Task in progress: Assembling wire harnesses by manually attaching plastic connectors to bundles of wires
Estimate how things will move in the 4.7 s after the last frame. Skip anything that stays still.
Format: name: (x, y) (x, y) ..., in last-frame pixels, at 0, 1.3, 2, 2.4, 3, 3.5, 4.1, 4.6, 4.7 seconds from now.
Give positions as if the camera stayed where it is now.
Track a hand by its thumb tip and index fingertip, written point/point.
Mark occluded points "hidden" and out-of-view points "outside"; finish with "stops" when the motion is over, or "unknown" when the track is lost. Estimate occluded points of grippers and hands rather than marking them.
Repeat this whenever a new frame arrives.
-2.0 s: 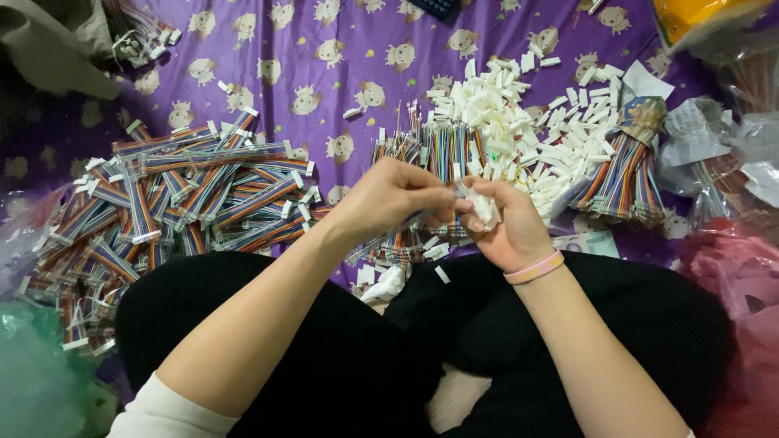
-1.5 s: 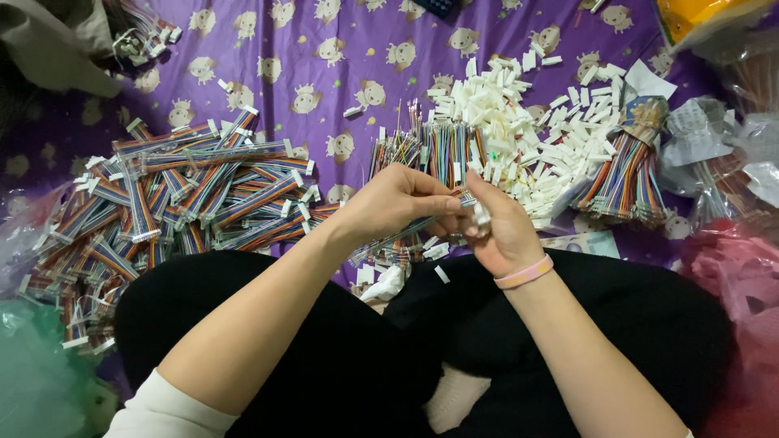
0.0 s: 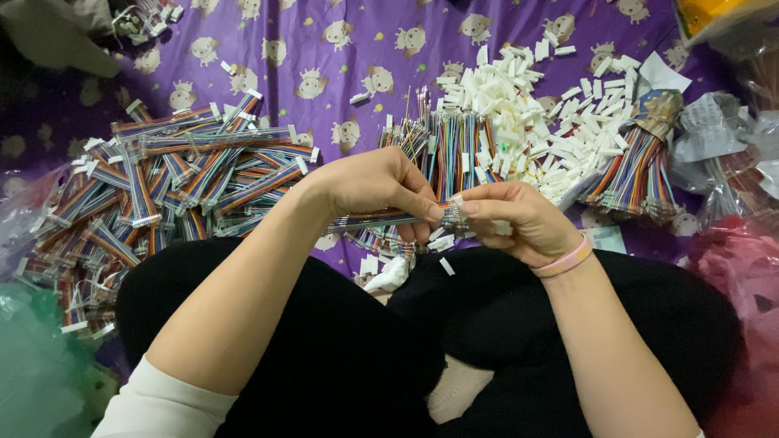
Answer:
left hand: (439, 219)/(436, 221) (431, 219)/(430, 222) (431, 221)/(431, 222) (433, 219)/(432, 218) (433, 223)/(431, 225) (439, 225)/(434, 227) (441, 220)/(437, 220) (450, 200)/(447, 201) (449, 200)/(447, 202)
right hand: (466, 212)/(453, 202) (452, 212)/(441, 201) (449, 212)/(441, 202) (452, 209)/(444, 203) (449, 211)/(446, 202) (459, 212)/(449, 203) (459, 204)/(446, 187) (470, 191)/(459, 190) (470, 190)/(459, 191)

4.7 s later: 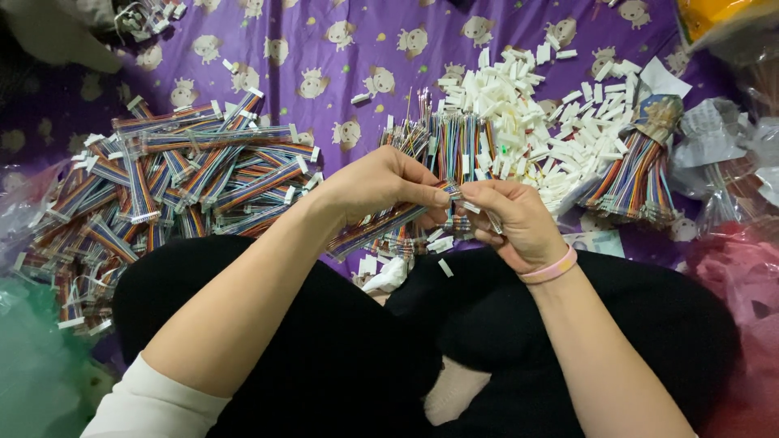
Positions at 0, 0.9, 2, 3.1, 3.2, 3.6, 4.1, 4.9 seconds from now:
rainbow ribbon cable: (393, 220) (417, 222) (394, 227) stops
handful of white plastic connectors: (491, 218) hidden (503, 228) (502, 231) (502, 230) (501, 233) stops
left hand: (449, 202)/(447, 203) (466, 203)/(465, 210) (442, 225)/(443, 232) (441, 223)/(438, 227) stops
right hand: (470, 192)/(459, 193) (470, 172)/(468, 187) (473, 208)/(456, 198) (471, 210)/(453, 199) (470, 210)/(455, 199) (466, 214)/(451, 202) (454, 210)/(442, 200) (450, 212)/(443, 202)

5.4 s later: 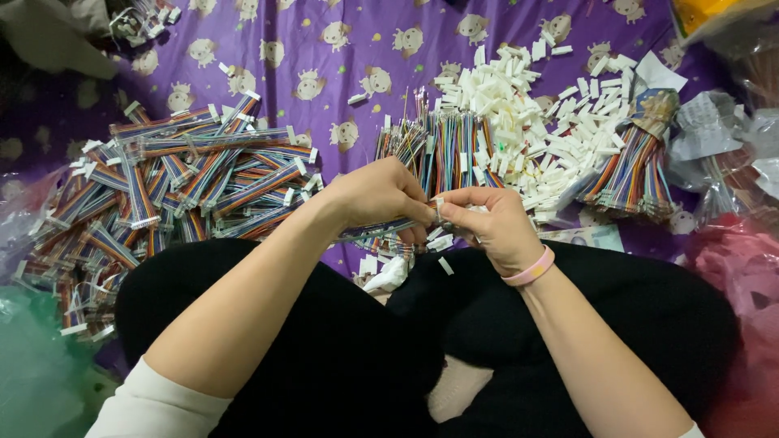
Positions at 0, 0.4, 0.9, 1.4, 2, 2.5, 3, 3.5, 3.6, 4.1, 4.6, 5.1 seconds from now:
rainbow ribbon cable: (382, 226) (379, 222) (390, 198) (315, 169) (234, 138) stops
rainbow ribbon cable: hidden hidden hidden hidden hidden (448, 135) (456, 137) (426, 145) (443, 152) (414, 170) (423, 239) (424, 239)
handful of white plastic connectors: (480, 213) (476, 214) (482, 225) hidden hidden (489, 225) (487, 227) hidden hidden hidden (499, 218) (500, 220)
white plastic connector: (439, 211) (436, 209) (449, 191) (367, 168) (281, 144) stops
left hand: (431, 215)/(430, 222) (427, 215)/(426, 228) (437, 203)/(425, 211) (333, 146)/(321, 156) (415, 199)/(405, 199) (451, 173)/(451, 186) (465, 179)/(472, 192) (454, 147)/(462, 163) (462, 177)/(460, 195) (412, 107)/(420, 110) (455, 207)/(455, 207) (465, 209)/(466, 208)
right hand: (440, 209)/(439, 198) (438, 211)/(436, 200) (451, 189)/(450, 184) (468, 175)/(475, 186) (437, 211)/(446, 214) (447, 191)/(457, 213) (450, 191)/(466, 214) (438, 209)/(452, 223) (444, 208)/(458, 221) (425, 233)/(448, 251) (465, 174)/(457, 178) (471, 167)/(472, 203)

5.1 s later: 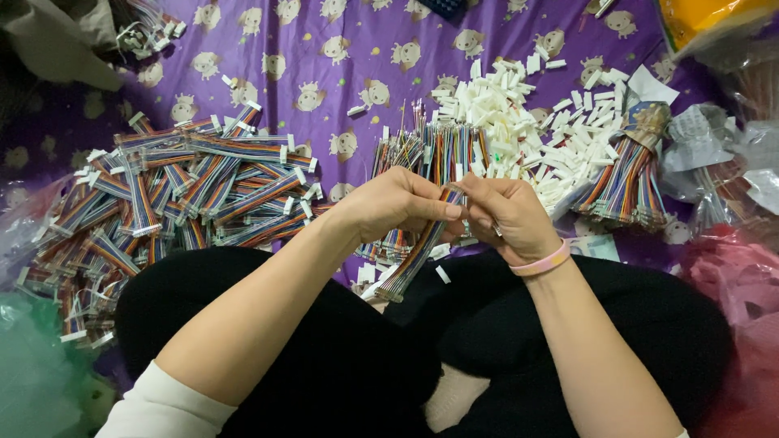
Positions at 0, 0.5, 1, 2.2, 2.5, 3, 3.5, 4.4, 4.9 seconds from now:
rainbow ribbon cable: (421, 247) (419, 246) (416, 246) (405, 227) (400, 229) (390, 225) (385, 227) (384, 232) (382, 236)
handful of white plastic connectors: (495, 229) (498, 226) hidden (486, 212) (489, 227) (495, 229) (495, 228) (494, 219) (485, 212)
white plastic connector: hidden hidden hidden hidden (463, 213) (456, 213) (452, 215) (446, 215) (440, 215)
left hand: (461, 218)/(462, 217) (460, 213)/(460, 217) (458, 219)/(456, 222) (455, 215)/(457, 217) (452, 222)/(450, 228) (439, 227)/(437, 229) (436, 227)/(433, 229) (434, 233)/(431, 232) (431, 226)/(429, 228)
right hand: (467, 176)/(468, 211) (469, 182)/(474, 216) (459, 175)/(459, 208) (460, 204)/(448, 185) (461, 219)/(449, 206) (462, 215)/(448, 201) (458, 216)/(445, 202) (456, 215)/(447, 204) (443, 217)/(442, 206)

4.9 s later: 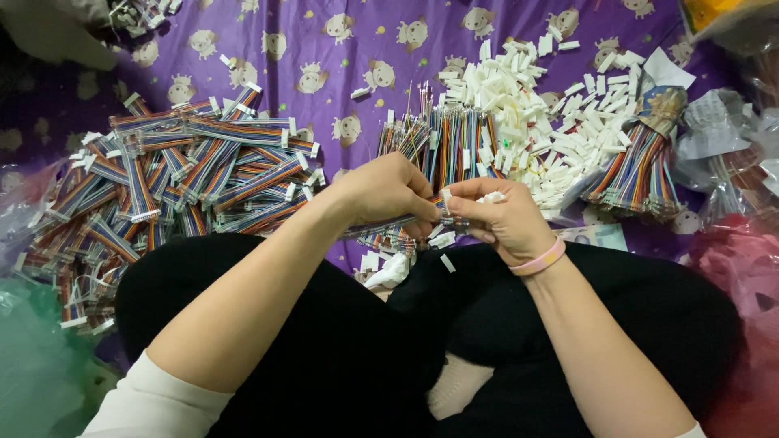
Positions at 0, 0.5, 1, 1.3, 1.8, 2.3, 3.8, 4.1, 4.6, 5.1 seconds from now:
rainbow ribbon cable: (387, 224) (384, 217) (394, 196) (392, 195) (398, 178) (398, 184) (246, 150) stops
rainbow ribbon cable: hidden hidden hidden hidden hidden hidden (470, 135) (430, 148) (419, 173) (425, 236)
white plastic connector: (447, 202) (445, 204) (457, 189) (454, 189) (466, 182) (465, 184) (300, 144) stops
left hand: (437, 213)/(435, 215) (432, 204)/(433, 218) (442, 198)/(434, 211) (438, 199)/(434, 207) (445, 193)/(440, 177) (446, 190)/(439, 180) (468, 176)/(474, 188) (451, 120)/(453, 137) (444, 123)/(442, 139) (472, 201)/(469, 203)
right hand: (449, 204)/(448, 194) (441, 203)/(444, 190) (454, 190)/(457, 183) (451, 191)/(451, 183) (467, 180)/(464, 176) (464, 181)/(462, 180) (453, 201)/(463, 210) (442, 214)/(460, 227) (447, 208)/(456, 223) (471, 164)/(471, 183)

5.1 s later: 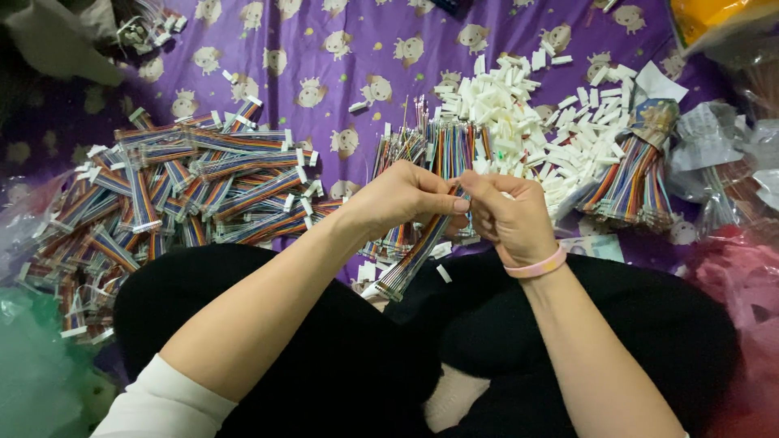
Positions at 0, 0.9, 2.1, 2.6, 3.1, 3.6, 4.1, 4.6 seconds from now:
rainbow ribbon cable: (420, 247) (417, 236) (402, 220) (397, 226) (389, 230) (381, 233) stops
handful of white plastic connectors: hidden hidden (490, 220) (479, 230) (489, 236) (498, 236) (496, 234) (492, 227)
left hand: (466, 212)/(463, 214) (465, 201)/(465, 208) (454, 203)/(456, 205) (456, 211)/(458, 213) (447, 226)/(444, 228) (432, 232)/(430, 236) stops
right hand: (465, 176)/(465, 194) (468, 169)/(466, 191) (470, 184)/(461, 181) (461, 197)/(448, 212) (454, 219)/(447, 209) (461, 222)/(448, 210) (457, 222)/(445, 210) (453, 224)/(445, 213)

